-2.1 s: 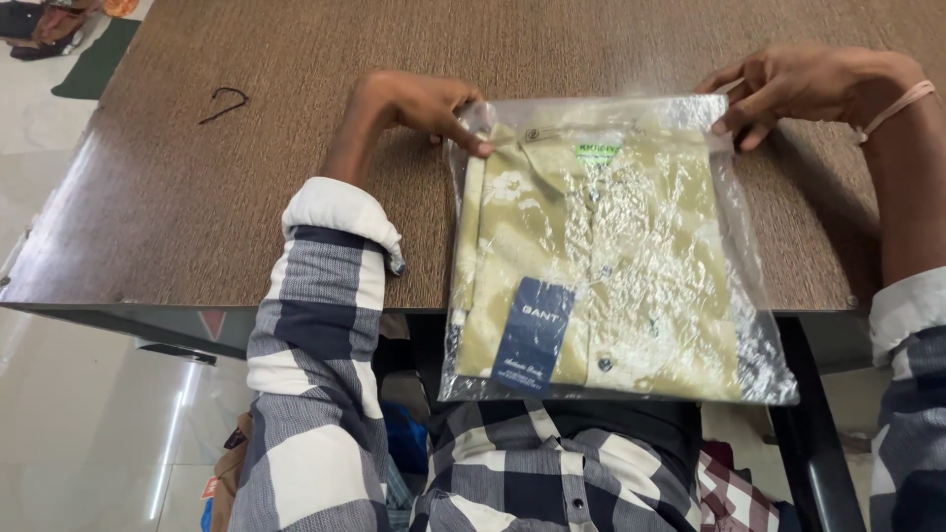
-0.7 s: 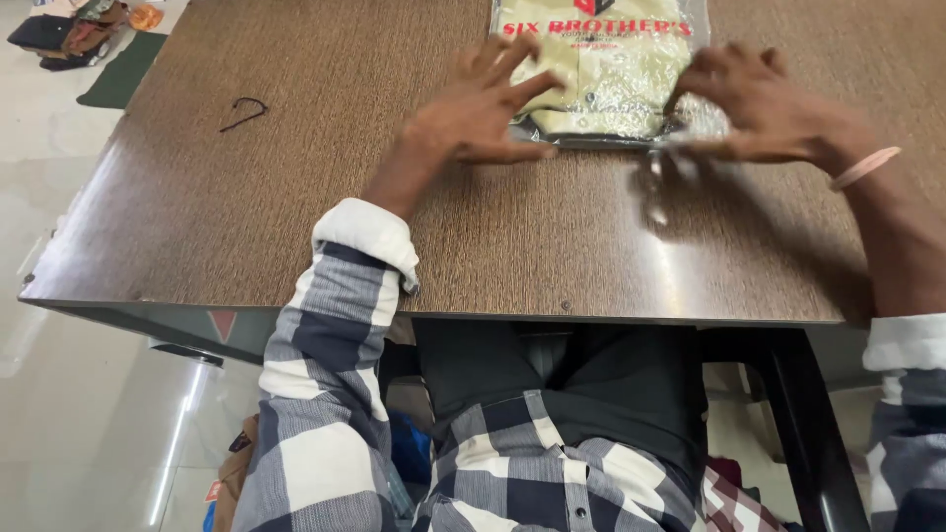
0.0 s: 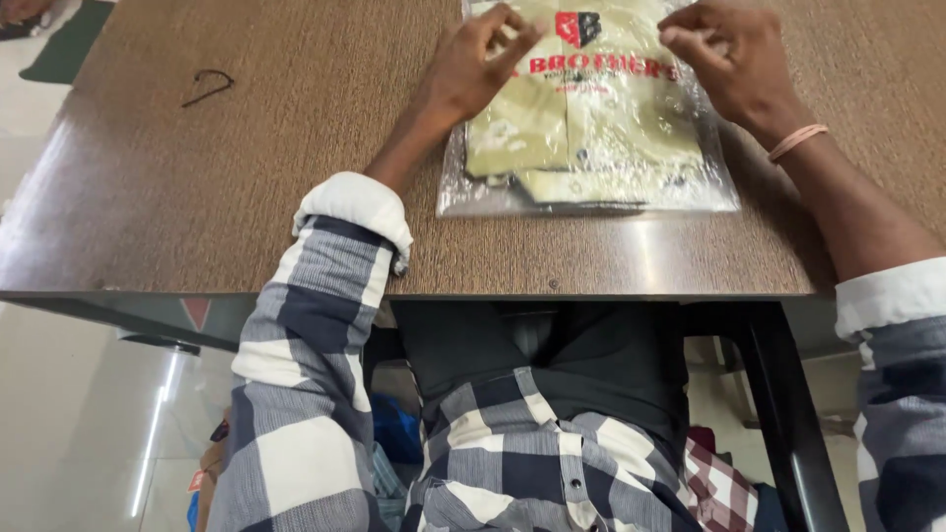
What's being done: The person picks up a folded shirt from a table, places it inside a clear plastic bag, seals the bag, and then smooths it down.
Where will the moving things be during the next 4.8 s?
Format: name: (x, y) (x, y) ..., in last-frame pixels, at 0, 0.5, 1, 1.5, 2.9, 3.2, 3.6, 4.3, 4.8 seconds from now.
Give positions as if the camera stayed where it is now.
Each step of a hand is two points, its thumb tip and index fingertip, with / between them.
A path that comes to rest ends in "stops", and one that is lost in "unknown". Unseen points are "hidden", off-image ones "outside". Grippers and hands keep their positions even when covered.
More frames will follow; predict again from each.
folded olive-green shirt in a clear plastic bag: (582, 96) (581, 118) stops
left hand: (548, 55)/(529, 46) (533, 95)/(518, 39) (461, 64)/(448, 58) (460, 60)/(460, 40) (465, 68)/(456, 35) (458, 69)/(455, 35) stops
right hand: (660, 45)/(661, 34) (640, 99)/(634, 48) (641, 104)/(635, 52) (643, 103)/(638, 51) (638, 106)/(634, 52) stops

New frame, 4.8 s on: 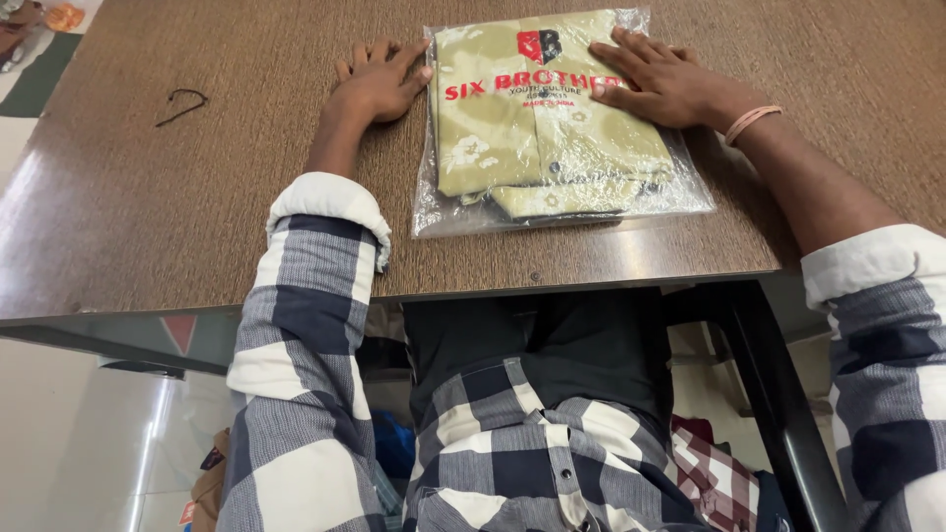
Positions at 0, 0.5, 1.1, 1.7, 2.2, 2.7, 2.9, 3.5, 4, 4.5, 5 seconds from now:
folded olive-green shirt in a clear plastic bag: (551, 115) (551, 115) (551, 115) (551, 115) (551, 115) (551, 115) (549, 115) (518, 103) (537, 119) (536, 157) (545, 181)
left hand: (428, 72)/(424, 39) (427, 72)/(423, 40) (427, 72)/(423, 39) (432, 74)/(422, 40) (428, 74)/(422, 40) (432, 74)/(430, 43) (460, 95)/(449, 45) (481, 83)/(465, 36) (484, 72)/(445, 37) (513, 86)/(478, 55) (528, 95)/(502, 55)
right hand: (603, 98)/(597, 44) (603, 99)/(597, 45) (602, 98)/(596, 44) (603, 99)/(597, 46) (604, 98)/(597, 46) (605, 97)/(597, 44) (609, 83)/(600, 43) (596, 74)/(604, 47) (583, 70)/(596, 53) (570, 94)/(571, 73) (560, 115)/(545, 67)

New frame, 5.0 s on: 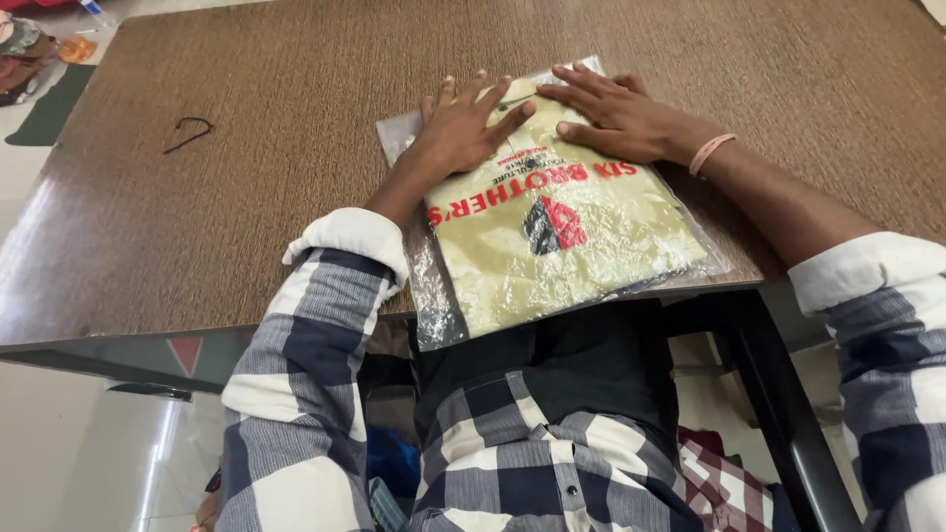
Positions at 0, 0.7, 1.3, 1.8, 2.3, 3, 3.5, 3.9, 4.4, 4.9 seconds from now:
folded olive-green shirt in a clear plastic bag: (550, 197) (549, 202) (551, 199) (553, 195) (556, 195) (557, 197) (556, 176) (552, 171) (559, 157) (569, 168)
left hand: (531, 114)/(505, 75) (496, 113)/(495, 82) (502, 119)/(498, 85) (504, 118)/(499, 81) (507, 118)/(501, 81) (508, 118)/(501, 81) (499, 113)/(495, 67) (520, 126)/(512, 82) (506, 126)/(495, 79) (500, 131)/(490, 100)
right hand: (563, 132)/(547, 86) (550, 98)/(562, 90) (556, 100)/(566, 90) (559, 96)/(570, 85) (561, 96)/(572, 85) (562, 96)/(573, 85) (579, 82)/(593, 73) (541, 123)/(539, 77) (555, 110)/(554, 67) (595, 88)/(614, 76)

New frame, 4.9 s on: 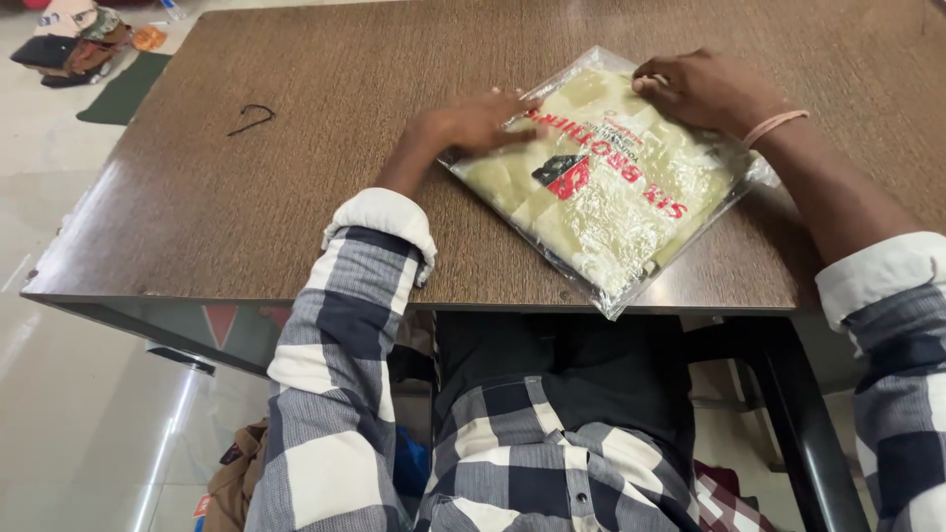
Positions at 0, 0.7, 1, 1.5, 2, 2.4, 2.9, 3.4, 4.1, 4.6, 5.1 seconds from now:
folded olive-green shirt in a clear plastic bag: (603, 167) (590, 157) (590, 178) (591, 174) (585, 170) (582, 169) (619, 149) (622, 135) (617, 142) stops
left hand: (540, 124)/(531, 97) (513, 89)/(482, 48) (527, 118)/(510, 76) (547, 119)/(531, 76) (541, 94)/(523, 59) (533, 91)/(516, 59) (526, 136)/(520, 75) (537, 123)/(533, 78) (525, 119)/(526, 82) stops
right hand: (636, 89)/(655, 81) (621, 90)/(663, 92) (622, 83)/(655, 68) (602, 97)/(615, 73) (616, 92)/(614, 61) (617, 87)/(613, 59) (657, 71)/(661, 54) (655, 61)/(670, 61) (606, 118)/(592, 77) stops

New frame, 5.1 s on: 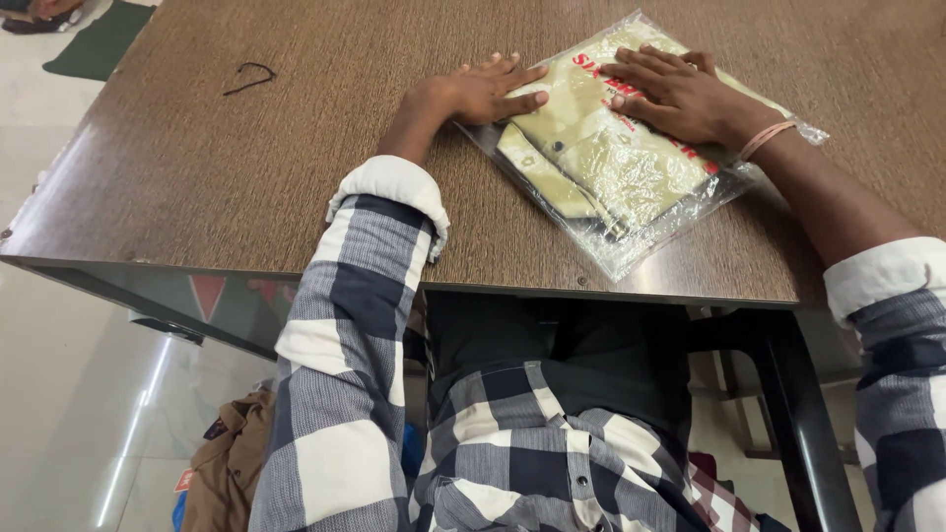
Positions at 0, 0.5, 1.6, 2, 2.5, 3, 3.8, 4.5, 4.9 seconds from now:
folded olive-green shirt in a clear plastic bag: (630, 134) (630, 134) (630, 134) (627, 133) (629, 126) (608, 140) (631, 172) (633, 179) (628, 183)
left hand: (539, 103)/(541, 66) (540, 103)/(541, 66) (542, 106)/(541, 66) (542, 106)/(539, 66) (527, 107)/(522, 58) (511, 95)/(500, 65) (526, 93)/(527, 70) (536, 86)/(523, 71) (534, 75)/(510, 78)
right hand: (621, 107)/(608, 66) (622, 107)/(610, 67) (624, 109)/(611, 65) (625, 110)/(609, 66) (621, 108)/(667, 85) (665, 79)/(711, 86) (683, 58)/(696, 28) (695, 46)/(702, 51) (704, 39)/(702, 58)

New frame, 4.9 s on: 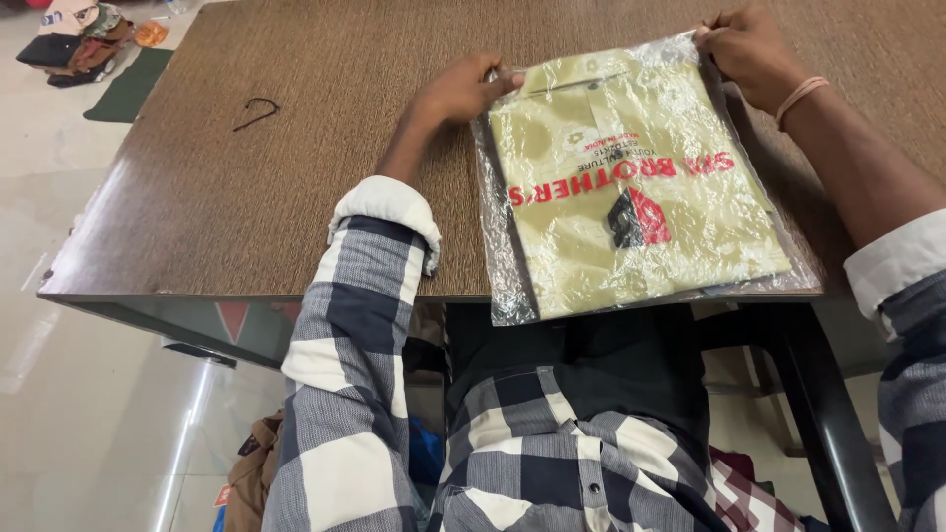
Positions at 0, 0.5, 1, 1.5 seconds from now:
folded olive-green shirt in a clear plastic bag: (627, 180) (616, 197) (827, 211) (898, 364)
left hand: (522, 82)/(500, 86) (526, 78)/(496, 95) (595, 118)/(596, 101) (591, 160)/(596, 136)
right hand: (693, 30)/(694, 48) (610, 177)/(608, 100) (868, 348)/(806, 267) (888, 440)/(907, 415)

